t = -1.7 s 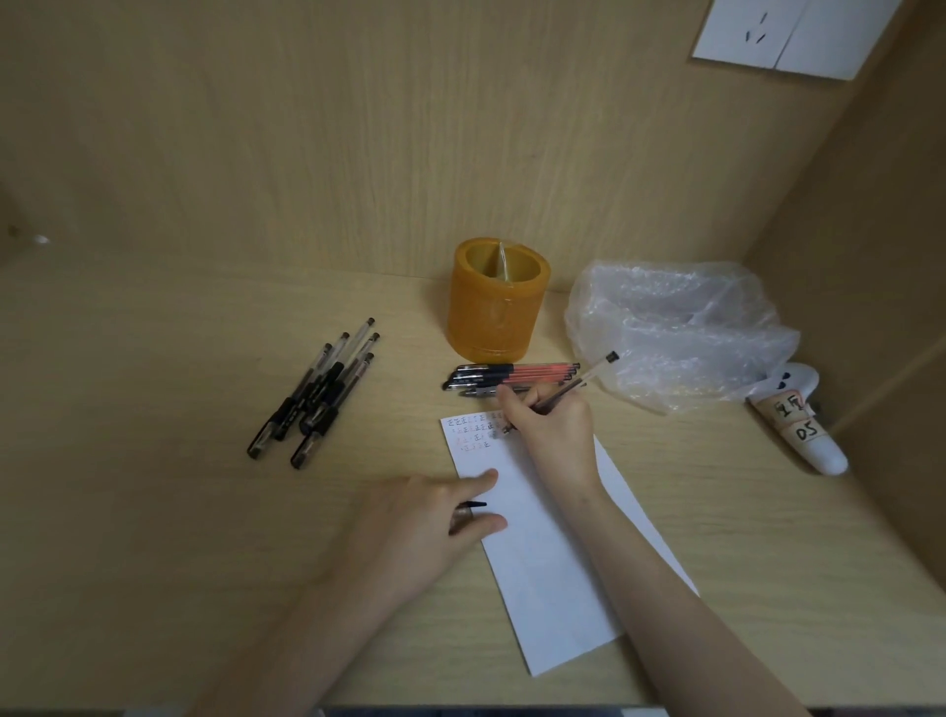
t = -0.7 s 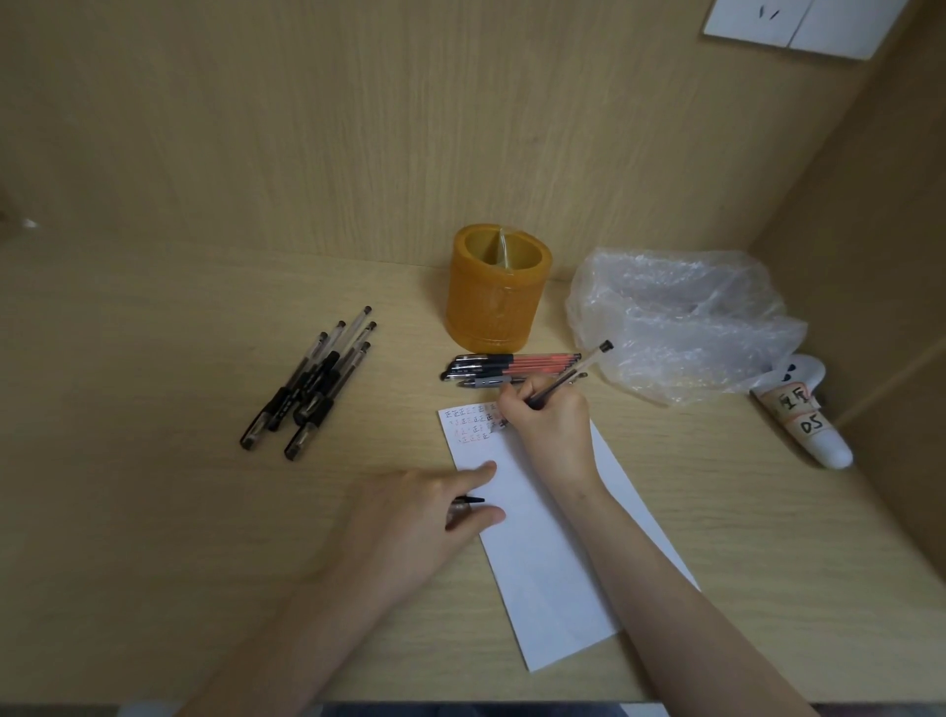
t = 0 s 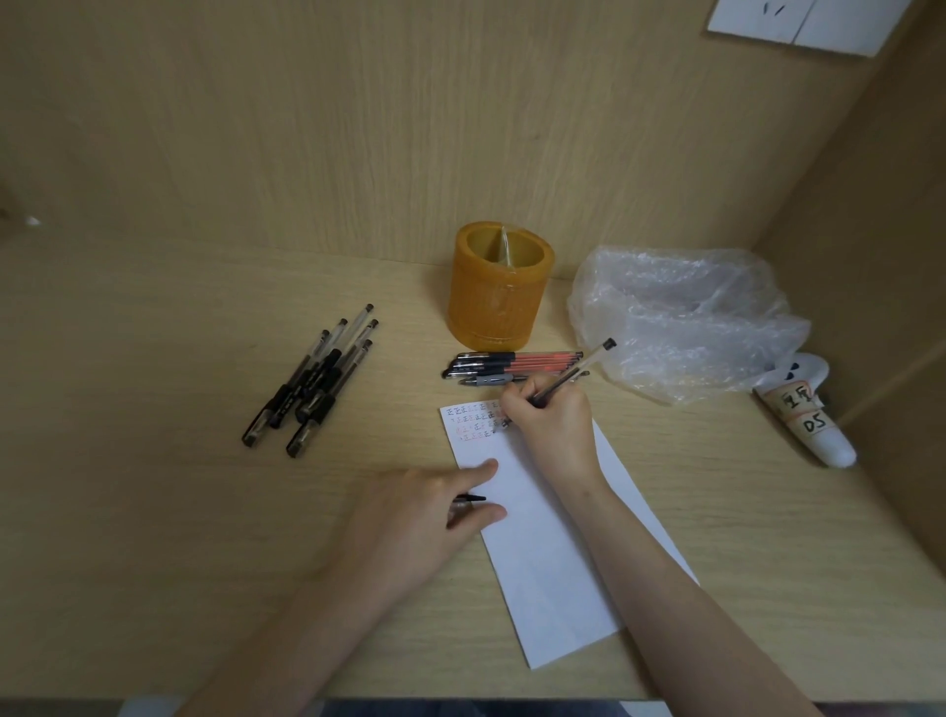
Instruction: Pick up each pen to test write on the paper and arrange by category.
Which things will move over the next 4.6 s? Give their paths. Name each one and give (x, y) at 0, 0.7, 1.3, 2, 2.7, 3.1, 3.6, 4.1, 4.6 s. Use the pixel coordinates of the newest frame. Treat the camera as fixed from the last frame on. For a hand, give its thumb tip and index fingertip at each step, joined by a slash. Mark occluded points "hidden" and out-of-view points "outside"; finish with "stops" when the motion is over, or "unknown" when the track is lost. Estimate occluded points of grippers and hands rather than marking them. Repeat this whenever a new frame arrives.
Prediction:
black gel pen: (559, 383) (561, 382) (571, 380) (563, 412) (518, 422) (472, 383) (508, 389) (498, 389) (498, 389)
black gel pen: (330, 398) (330, 398) (330, 398) (330, 398) (330, 398) (330, 398) (330, 398) (338, 381) (485, 402)
left hand: (516, 499)/(510, 443) (515, 503)/(511, 446) (518, 499)/(515, 440) (473, 459)/(477, 398) (463, 455)/(478, 458) (448, 405)/(452, 407) (466, 399)/(465, 367) (339, 403)/(332, 377) (452, 414)/(467, 403)
right hand: (512, 389)/(521, 419) (510, 390)/(519, 419) (519, 382)/(533, 413) (510, 393)/(542, 425) (488, 423)/(481, 452) (499, 402)/(469, 442) (525, 422)/(505, 451) (530, 428)/(511, 447) (505, 394)/(484, 403)

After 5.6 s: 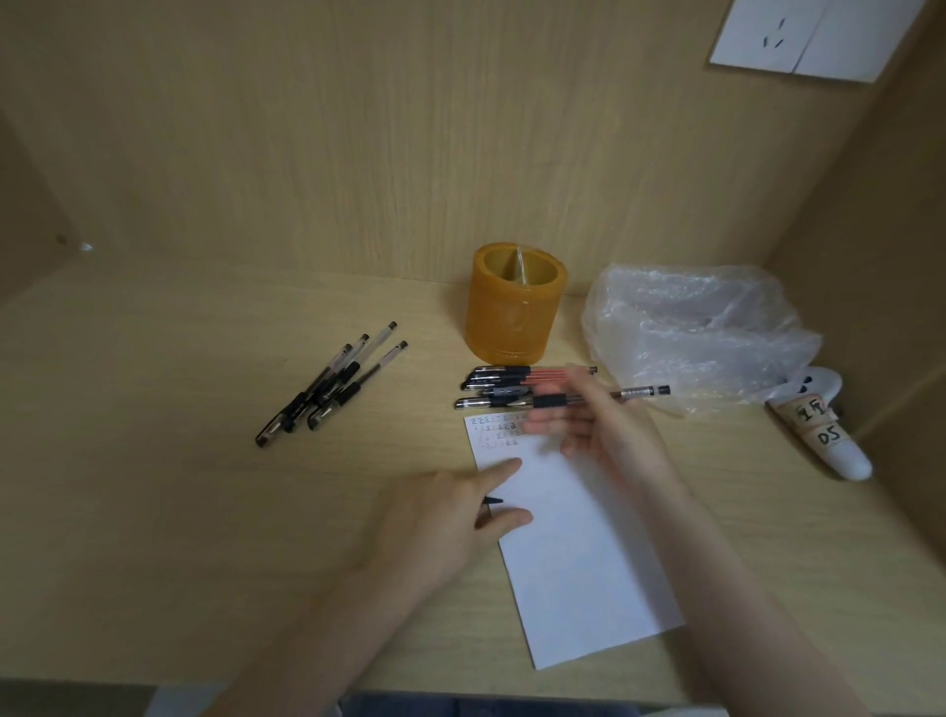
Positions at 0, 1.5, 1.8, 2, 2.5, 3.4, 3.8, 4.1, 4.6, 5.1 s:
black gel pen: (588, 396) (583, 399) (580, 399) (580, 399) (580, 398) (581, 399) (582, 400) (602, 397) (582, 430) (565, 446)
left hand: (542, 503)/(531, 440) (542, 503)/(528, 439) (541, 504)/(530, 438) (542, 504)/(529, 439) (540, 502)/(527, 438) (540, 503)/(526, 440) (541, 504)/(527, 439) (541, 505)/(528, 439) (481, 461)/(492, 401) (497, 491)/(499, 408)
right hand: (563, 366)/(537, 395) (538, 401)/(547, 422) (534, 407)/(543, 425) (534, 408)/(539, 425) (536, 405)/(543, 423) (533, 408)/(539, 426) (536, 409)/(546, 425) (550, 389)/(566, 412) (539, 413)/(539, 434) (526, 436)/(547, 454)

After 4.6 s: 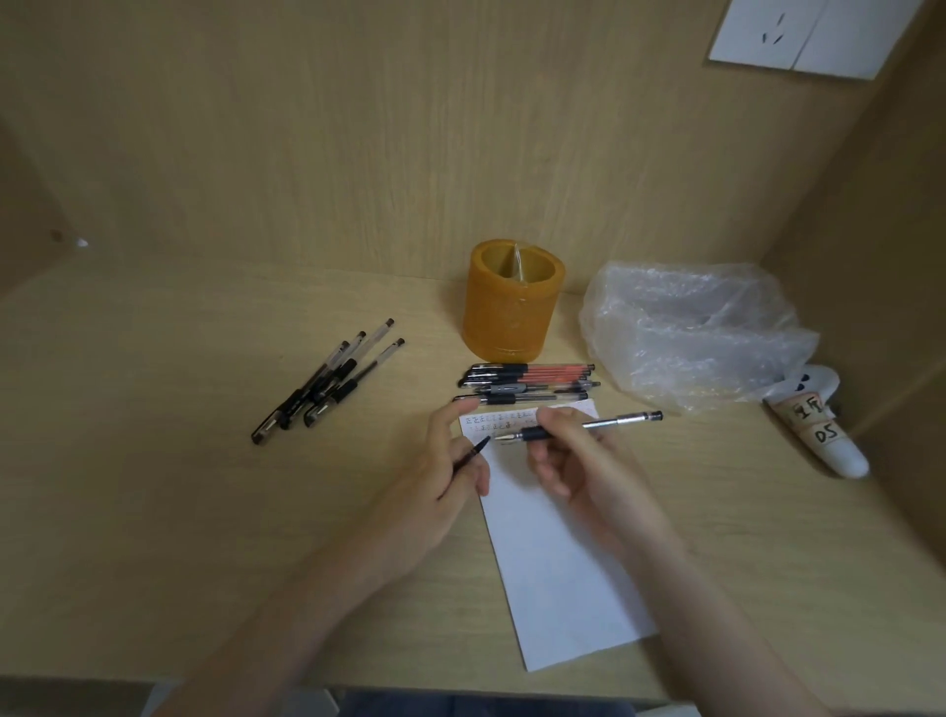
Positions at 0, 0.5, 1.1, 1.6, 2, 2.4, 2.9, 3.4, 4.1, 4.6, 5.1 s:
black gel pen: (578, 427) (560, 444) (544, 450) (518, 401) (516, 401) (506, 408) stops
black gel pen: (353, 381) (353, 381) (353, 381) (353, 381) (353, 381) (353, 381) (366, 387) (539, 424) (582, 410) (586, 398) (579, 402)
left hand: (478, 458)/(489, 398) (493, 488)/(496, 405) (489, 465)/(489, 481) (481, 409)/(478, 396) (480, 404)/(470, 388) (449, 388)/(432, 373) (354, 401)/(350, 380) (506, 440)/(508, 429) (519, 468)/(505, 451) (541, 492)/(535, 433) (539, 492)/(533, 436)
right hand: (536, 410)/(536, 431) (523, 433)/(543, 451) (512, 442)/(519, 467) (551, 403)/(533, 439) (546, 432)/(541, 462) (532, 462)/(538, 477) (547, 441)/(541, 451) (518, 407)/(489, 408) (570, 399)/(529, 399) (518, 385)/(538, 422) (534, 405)/(543, 432)

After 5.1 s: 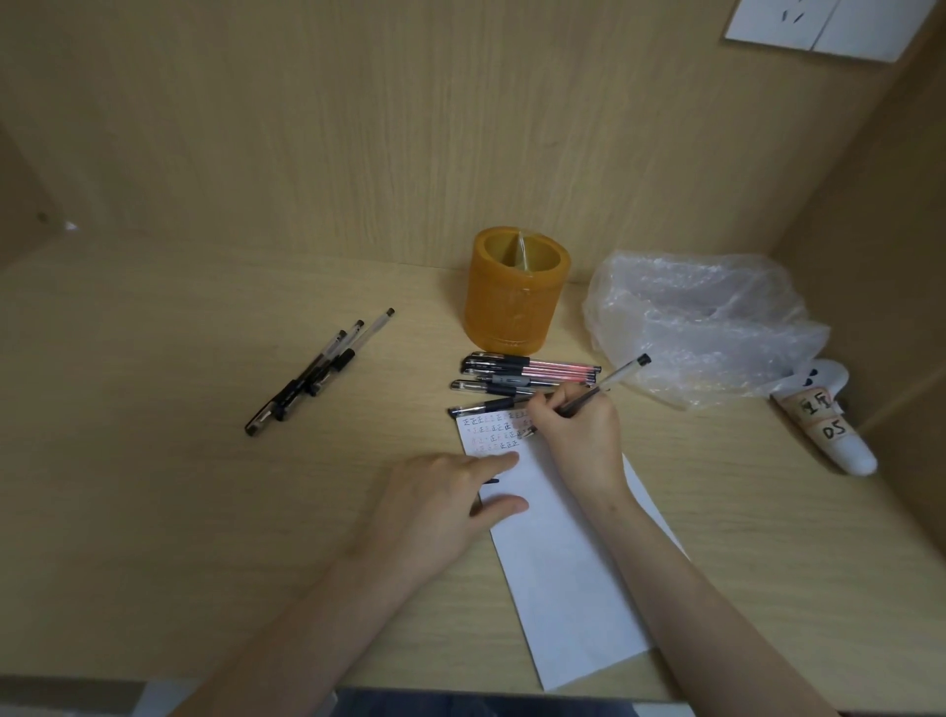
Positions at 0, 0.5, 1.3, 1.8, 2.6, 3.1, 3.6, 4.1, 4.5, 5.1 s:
black gel pen: (585, 396) (583, 395) (584, 394) (584, 395) (584, 394) (595, 394) (604, 407) (568, 435) (539, 419) (539, 421)
left hand: (542, 489)/(535, 431) (542, 488)/(533, 428) (541, 487)/(532, 427) (542, 486)/(533, 428) (541, 487)/(532, 427) (539, 488)/(531, 427) (486, 450)/(497, 397) (501, 464)/(507, 384) (496, 456)/(510, 452) (504, 453)/(512, 465)
right hand: (537, 398)/(546, 426) (535, 397)/(543, 425) (536, 401)/(548, 429) (535, 400)/(546, 429) (532, 400)/(545, 426) (543, 397)/(555, 420) (556, 377)/(571, 410) (513, 414)/(543, 448) (508, 433)/(500, 449) (508, 433)/(514, 453)

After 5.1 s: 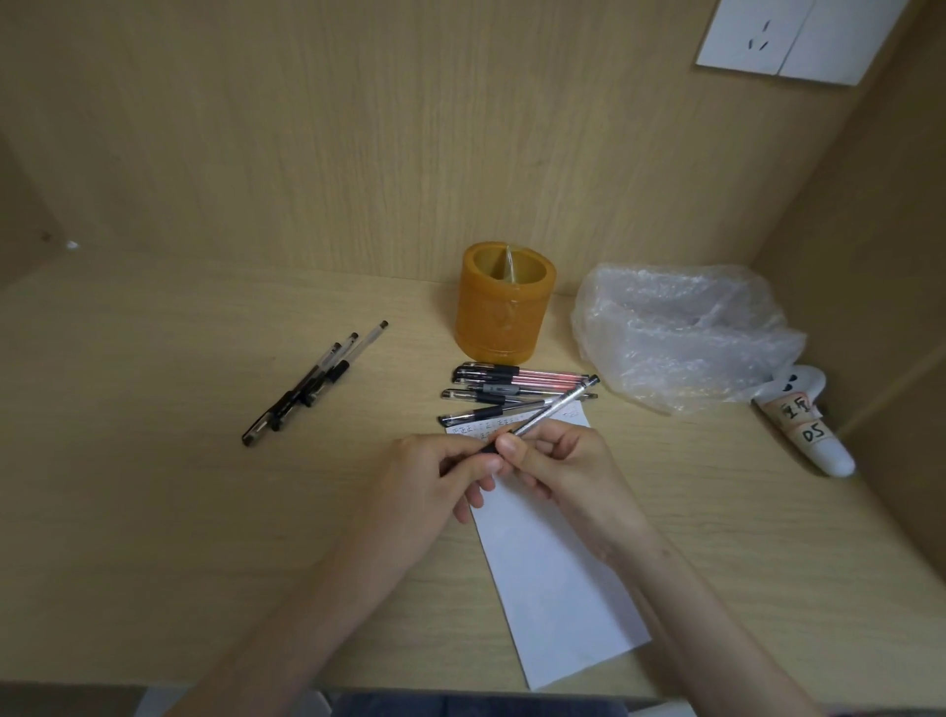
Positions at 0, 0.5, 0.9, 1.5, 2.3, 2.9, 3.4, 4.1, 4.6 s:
black gel pen: (525, 426) (505, 384) (495, 387) stops
black gel pen: (344, 364) (344, 364) (344, 364) (421, 360) (539, 430) (592, 419) (575, 399) stops
left hand: (493, 458)/(501, 470) (481, 384)/(477, 364) (405, 367)/(412, 353) (413, 374)/(423, 350) (512, 439)/(517, 459) (515, 480)/(502, 452) (529, 508)/(524, 454) stops
right hand: (497, 439)/(503, 458) (528, 412)/(510, 436) (535, 417)/(517, 440) (538, 415)/(525, 425) (525, 409)/(523, 441) (553, 401)/(562, 409) (515, 389)/(545, 433) (533, 409)/(545, 444) (536, 408)/(544, 440)

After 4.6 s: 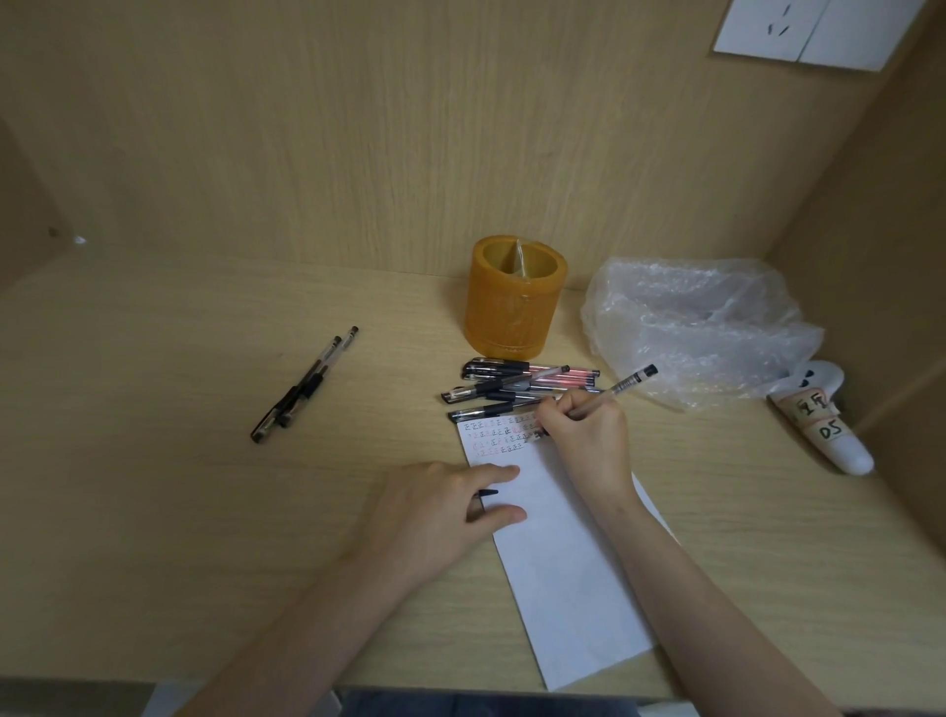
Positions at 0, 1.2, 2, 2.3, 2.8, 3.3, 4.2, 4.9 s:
black gel pen: (593, 402) (593, 403) (595, 401) (623, 398) (594, 392) (553, 423) (545, 415) (496, 366)
left hand: (537, 506)/(532, 454) (538, 510)/(532, 455) (535, 507)/(530, 453) (534, 507)/(529, 453) (498, 459)/(492, 401) (503, 460)/(501, 410) (500, 439)/(500, 456) (470, 361)/(458, 340)
right hand: (547, 404)/(556, 437) (544, 408)/(557, 439) (548, 410)/(562, 434) (562, 376)/(568, 409) (548, 379)/(547, 396) (514, 422)/(514, 446) (510, 418)/(499, 457) (554, 407)/(537, 435)

